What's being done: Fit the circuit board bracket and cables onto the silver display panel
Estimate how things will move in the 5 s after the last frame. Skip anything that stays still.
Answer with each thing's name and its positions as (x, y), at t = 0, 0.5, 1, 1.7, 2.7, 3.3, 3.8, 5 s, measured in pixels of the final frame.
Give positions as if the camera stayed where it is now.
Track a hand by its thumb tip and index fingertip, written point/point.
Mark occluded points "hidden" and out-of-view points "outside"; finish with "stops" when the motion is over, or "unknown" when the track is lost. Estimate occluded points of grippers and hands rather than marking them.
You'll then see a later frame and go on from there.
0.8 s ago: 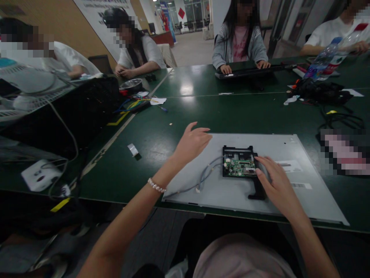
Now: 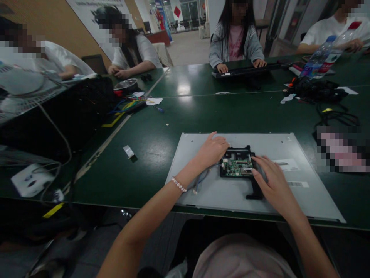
long white tape strip: (129, 152) (129, 152) (129, 152) (119, 154) (179, 173) (184, 180) (187, 181) (192, 181)
left hand: (227, 148)/(228, 150) (225, 149)/(229, 149) (223, 147)/(227, 145) (129, 156)/(126, 147) (187, 187)/(197, 182) (196, 193)/(204, 187) (199, 196)/(205, 190) (194, 186)/(196, 175)
right hand: (253, 173)/(252, 160) (251, 173)/(250, 160) (252, 175)/(252, 160) (245, 177)/(246, 161) (249, 180)/(249, 163) (221, 191)/(218, 172) (216, 195)/(207, 180) (203, 221)/(199, 196)

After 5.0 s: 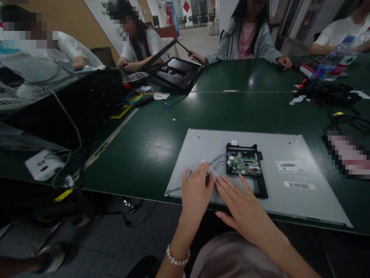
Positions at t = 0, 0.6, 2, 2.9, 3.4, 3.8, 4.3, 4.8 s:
silver display panel: (251, 169) (251, 169) (245, 164) (229, 162) (219, 159) (213, 158) (207, 157) (202, 155)
black bracket with green circuit board and gray cables: (243, 163) (243, 163) (239, 159) (221, 156) (211, 154) (206, 153) (201, 151) (193, 150)
short white tape piece: (234, 143) (234, 143) (233, 139) (218, 137) (209, 136) (204, 134) (197, 133) (192, 132)
long white tape strip: (210, 169) (222, 173) (216, 159) (206, 161) (197, 157) (194, 156) (200, 154) (196, 152)
left hand: (209, 175)/(210, 165) (217, 176)/(216, 163) (220, 181)/(224, 165) (214, 181)/(214, 173) (204, 177)/(200, 169) (206, 176)/(197, 166) (212, 174)/(190, 161) (206, 171)/(184, 159)
right hand: (219, 208)/(214, 184) (303, 190)/(295, 168) (330, 172)/(325, 159) (308, 171)/(302, 154) (292, 170)/(287, 151) (280, 172)/(277, 151) (268, 176)/(263, 152) (257, 178)/(251, 154)

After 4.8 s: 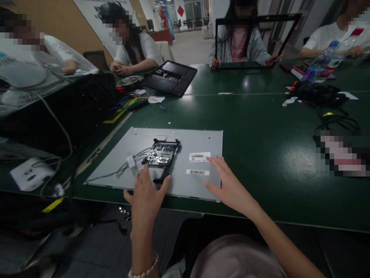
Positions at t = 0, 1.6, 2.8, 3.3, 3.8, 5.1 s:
silver display panel: (166, 161) (133, 160) stops
black bracket with green circuit board and gray cables: (161, 156) (97, 149) (148, 156) stops
long white tape strip: (131, 162) hidden hidden (82, 143) hidden hidden
left hand: (167, 177)/(146, 166) (102, 160)/(95, 166) (98, 154)/(101, 152) (77, 139)/(76, 138) (98, 131)/(97, 126) (89, 139)/(82, 139)
right hand: (208, 183)/(208, 159) (159, 192)/(159, 171) (159, 188)/(161, 170) (158, 188)/(160, 171) (157, 185)/(159, 169) (154, 188)/(156, 170)

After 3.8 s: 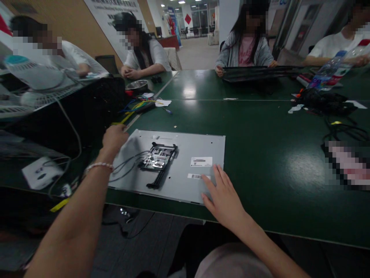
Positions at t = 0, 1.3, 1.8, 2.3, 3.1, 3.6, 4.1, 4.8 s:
silver display panel: (171, 164) (171, 164) (201, 169) (203, 168) (208, 170) (216, 171) (225, 173) (228, 175)
black bracket with green circuit board and gray cables: (158, 159) (158, 159) (158, 159) (158, 159) (199, 165) (205, 166) (213, 167) (216, 169)
left hand: (131, 136)/(129, 131) (121, 143)/(114, 143) (151, 143)/(150, 140) (154, 142)/(154, 141) (155, 144)/(156, 144) (158, 143)/(159, 142) (160, 144)/(164, 144) (159, 146)/(164, 146)
right hand: (204, 195)/(202, 177) (202, 197)/(199, 179) (269, 182)/(263, 163) (292, 166)/(274, 156) (297, 170)/(279, 159) (314, 172)/(290, 159) (324, 175)/(303, 161) (334, 175)/(311, 161)

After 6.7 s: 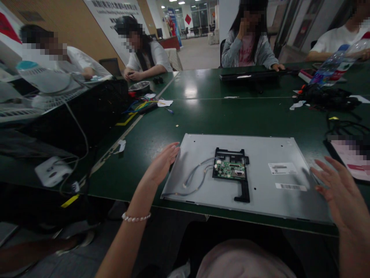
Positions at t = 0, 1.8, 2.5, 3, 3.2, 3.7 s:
left hand: (176, 146)/(179, 144) (179, 157)/(181, 150) (181, 159)/(182, 151) (197, 169)/(198, 159) (195, 166)/(197, 157) (189, 164)/(191, 156)
right hand: (320, 171)/(327, 159) (312, 173)/(322, 161) (250, 184)/(246, 170) (252, 180)/(248, 173) (251, 179)/(248, 172) (247, 178)/(244, 171)

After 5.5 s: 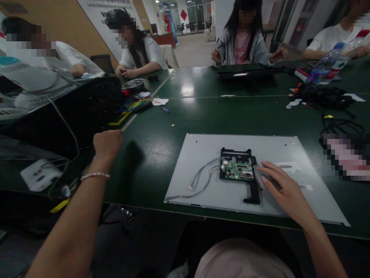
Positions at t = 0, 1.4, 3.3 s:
long white tape strip: (113, 149) (113, 149) (105, 151)
left hand: (125, 129)/(125, 141) (229, 154)/(230, 154) (110, 149)/(109, 152)
right hand: (264, 180)/(257, 170) (257, 198)/(251, 175) (258, 196)/(252, 177)

